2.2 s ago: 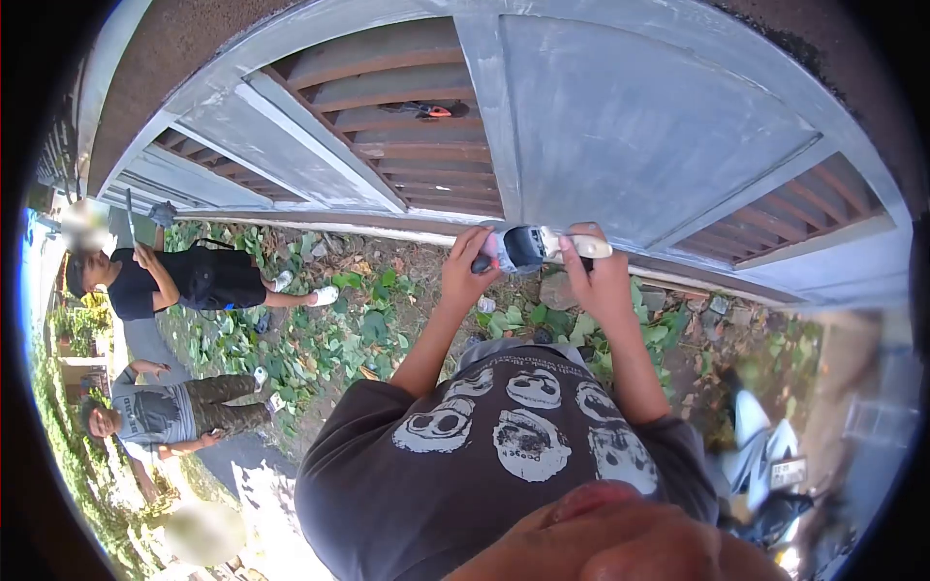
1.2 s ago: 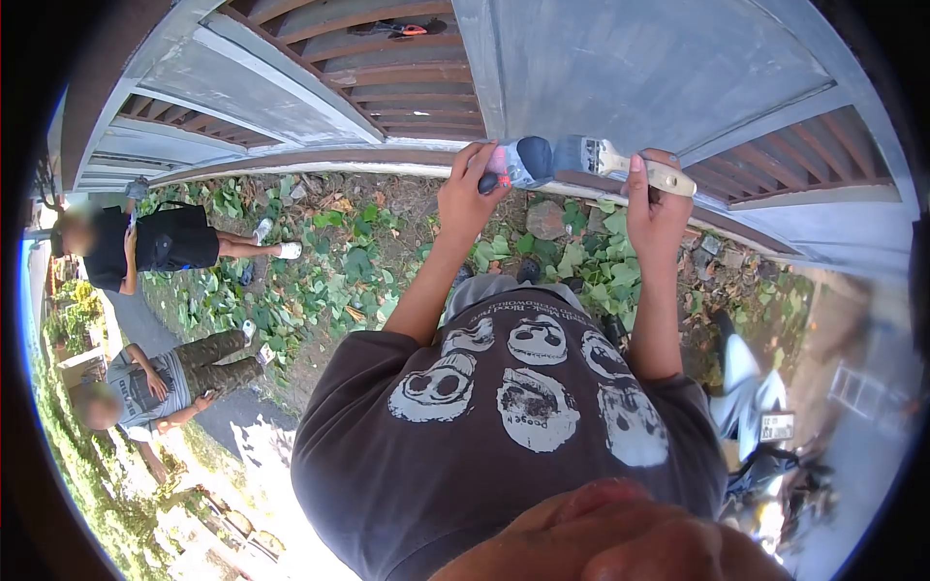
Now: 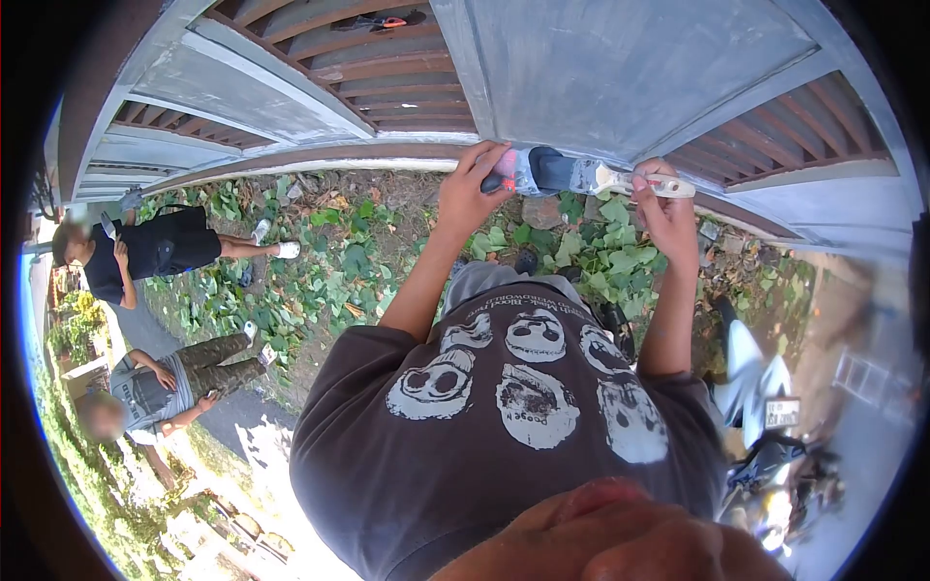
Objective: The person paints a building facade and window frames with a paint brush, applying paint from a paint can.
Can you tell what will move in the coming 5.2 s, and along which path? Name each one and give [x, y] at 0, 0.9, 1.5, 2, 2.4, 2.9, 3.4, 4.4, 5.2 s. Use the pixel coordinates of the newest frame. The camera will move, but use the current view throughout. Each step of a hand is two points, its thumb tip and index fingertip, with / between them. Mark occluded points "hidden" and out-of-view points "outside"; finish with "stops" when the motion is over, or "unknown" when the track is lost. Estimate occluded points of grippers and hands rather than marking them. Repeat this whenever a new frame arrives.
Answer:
paint brush with cream handle: [616, 180] [667, 167] [626, 172] [672, 179] [701, 166] [608, 92] [421, 74] hidden hidden
small pink container of grey paint: [526, 170] [533, 170] [538, 170] [522, 163] [491, 161] [380, 164] [341, 189] [350, 194] [374, 193]
right hand: [634, 179]/[633, 184] [718, 173]/[705, 172] [675, 161]/[657, 167] [723, 182]/[705, 184] [730, 189]/[715, 181] [664, 142]/[650, 123] [444, 98]/[454, 86] unknown

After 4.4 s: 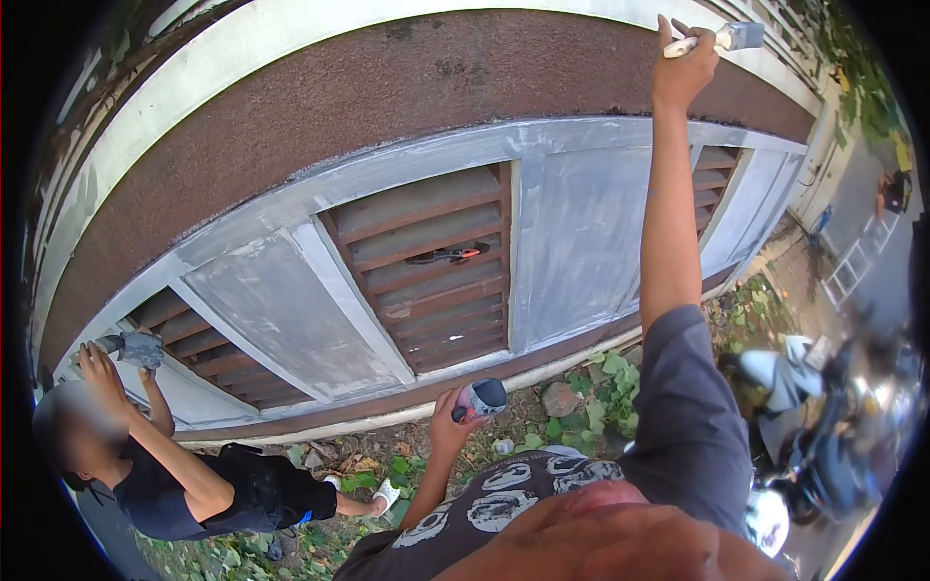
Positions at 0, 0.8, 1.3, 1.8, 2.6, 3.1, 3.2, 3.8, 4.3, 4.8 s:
paint brush with cream handle: [712, 41] [740, 40] [736, 20] [739, 37] [741, 62] [741, 209] [746, 194] [759, 55] [743, 43] [715, 58]
small pink container of grey paint: [481, 399] [502, 391] [504, 387] [507, 385] [512, 381] [591, 365] [606, 363] [607, 354] stops
left hand: [485, 420]/[461, 387] [505, 412]/[481, 380] [505, 407]/[485, 372] unknown
right hand: [655, 17]/[684, 30] [693, 17]/[722, 28] [704, 9]/[731, 13] unknown

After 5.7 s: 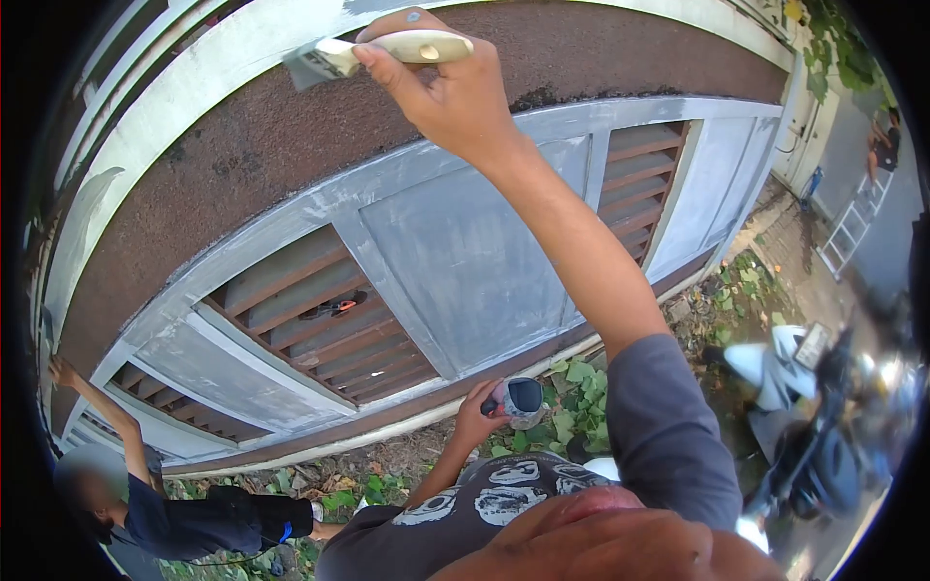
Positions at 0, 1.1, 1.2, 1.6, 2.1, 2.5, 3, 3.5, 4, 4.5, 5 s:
paint brush with cream handle: [366, 54] outside outside [299, 68] outside [300, 63] outside outside outside outside [425, 24]
small pink container of grey paint: [516, 398] [498, 401] [490, 402] [506, 395] [495, 405] [503, 396] [487, 403] [493, 406] [493, 400] [500, 397] [479, 405]
left hand: [510, 420]/[499, 381] [496, 422]/[481, 384] [490, 424]/[474, 387] [500, 417]/[490, 376] [491, 427]/[478, 388] [498, 419]/[488, 379] [486, 425]/[470, 387] [493, 428]/[477, 389] [491, 422]/[477, 382] [496, 419]/[484, 378] [476, 427]/[464, 387]
right hand: [373, 56]/[384, 39] outside outside [301, 69]/[320, 52] outside [305, 62]/[318, 52] outside outside outside outside outside

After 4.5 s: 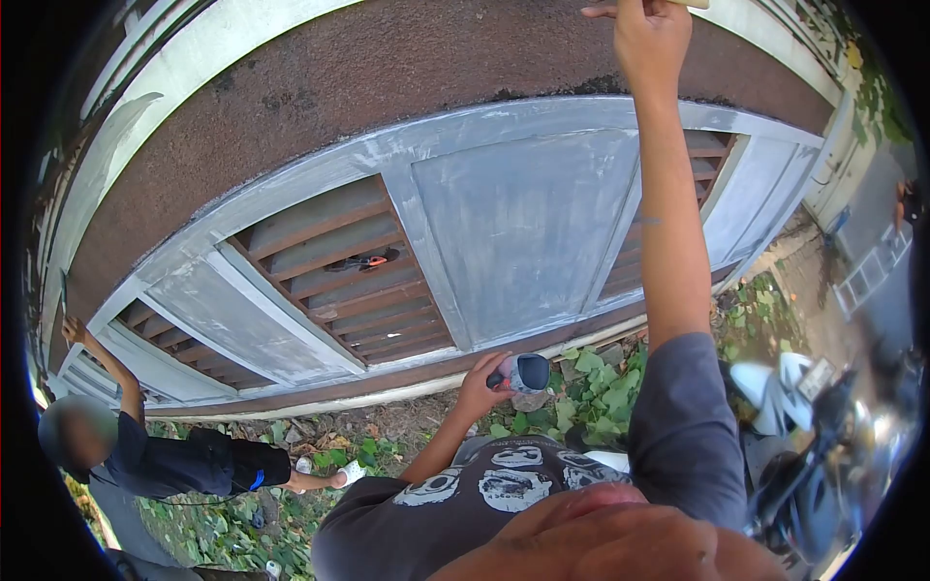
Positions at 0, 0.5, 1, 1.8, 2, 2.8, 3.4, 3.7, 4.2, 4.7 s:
paint brush with cream handle: [683, 3] outside outside hidden hidden [615, 6] [775, 387] [785, 425] [747, 445] [726, 446]
small pink container of grey paint: [522, 373] [499, 379] [458, 389] [457, 389] [460, 391] [512, 410] [569, 388] [615, 411] [643, 424] [623, 416]
left hand: [514, 395]/[509, 352] [493, 400]/[487, 359] [453, 408]/[446, 368] [453, 409]/[447, 367] [455, 410]/[450, 369] [502, 417]/[517, 391] [561, 411]/[567, 370] [603, 429]/[613, 389] [628, 445]/[639, 401] [617, 442]/[618, 396]
right hand: outside outside outside outside outside [576, 26]/[600, 43] [777, 389]/[772, 379] [800, 424]/[791, 412] [767, 438]/[759, 429] [752, 439]/[743, 435]

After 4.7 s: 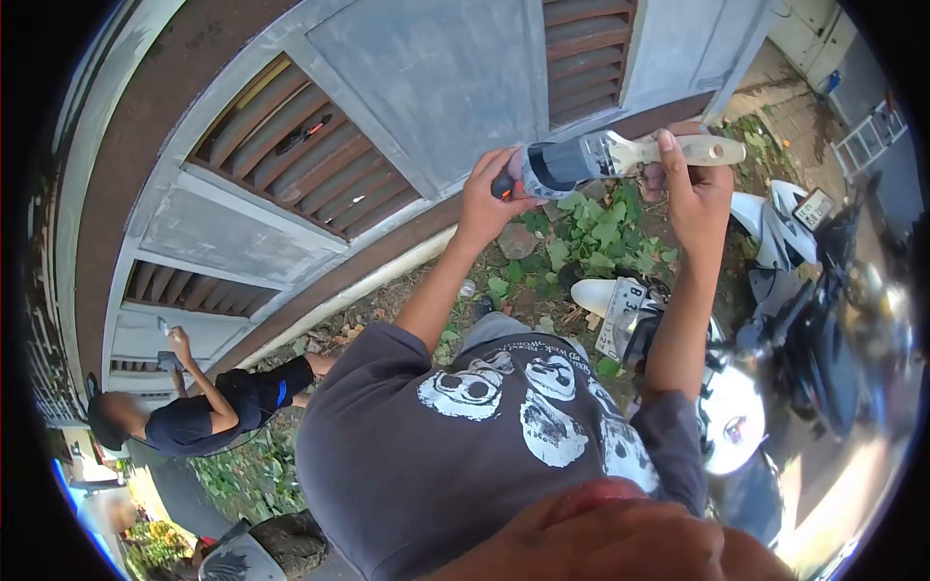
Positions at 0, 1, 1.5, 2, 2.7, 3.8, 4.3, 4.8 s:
paint brush with cream handle: [634, 153] [433, 127] [414, 134] [427, 125] [478, 117] [453, 149] [454, 153] [489, 134]
small pink container of grey paint: [535, 171] [418, 150] [401, 162] [412, 151] [436, 144] [416, 166] [420, 170] [410, 166]
left hand: [541, 203]/[520, 149] [420, 172]/[407, 133] [400, 182]/[386, 147] [404, 170]/[393, 138] [426, 164]/[420, 129] [407, 189]/[404, 146] [413, 191]/[410, 152] [403, 189]/[396, 150]
right hand: [662, 137]/[655, 141] [427, 126]/[434, 127] [411, 129]/[419, 133] [429, 118]/[437, 121] [484, 109]/[491, 113] [465, 145]/[465, 146] [462, 153]/[465, 150] [504, 128]/[508, 127]

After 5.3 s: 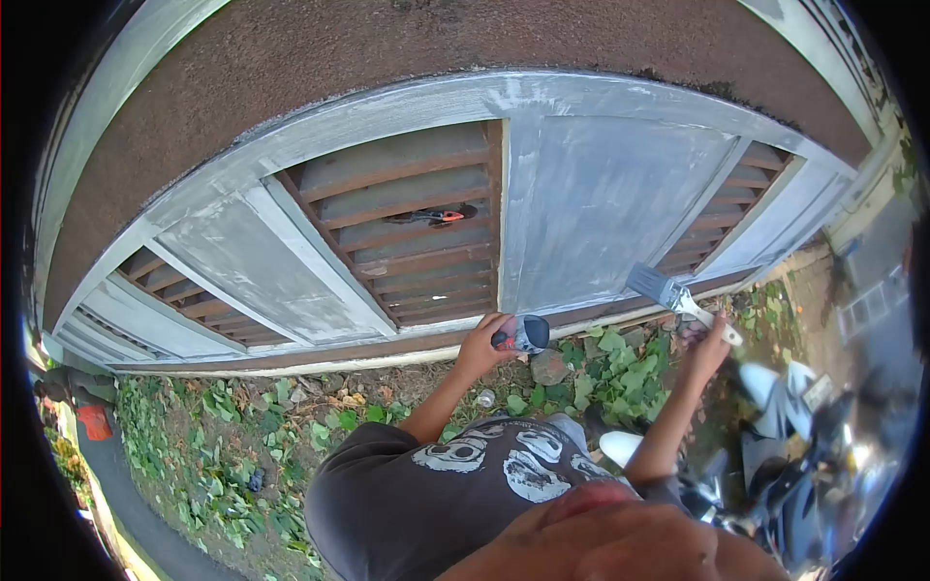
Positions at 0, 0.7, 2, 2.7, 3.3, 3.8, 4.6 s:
paint brush with cream handle: [684, 304] [680, 354] outside [596, 44] [824, 203] outside outside
small pink container of grey paint: [523, 334] [438, 410] [359, 413] [383, 411] [380, 407] [371, 417] [360, 419]
left hand: [518, 356]/[510, 315] [442, 424]/[425, 401] [362, 429]/[348, 407] [386, 423]/[376, 403] [378, 421]/[370, 400] [372, 434]/[362, 412] [364, 436]/[353, 416]
right hand: [723, 311]/[711, 311] [698, 350]/[687, 350] outside [784, 96]/[747, 80] [820, 121]/[783, 99] unknown

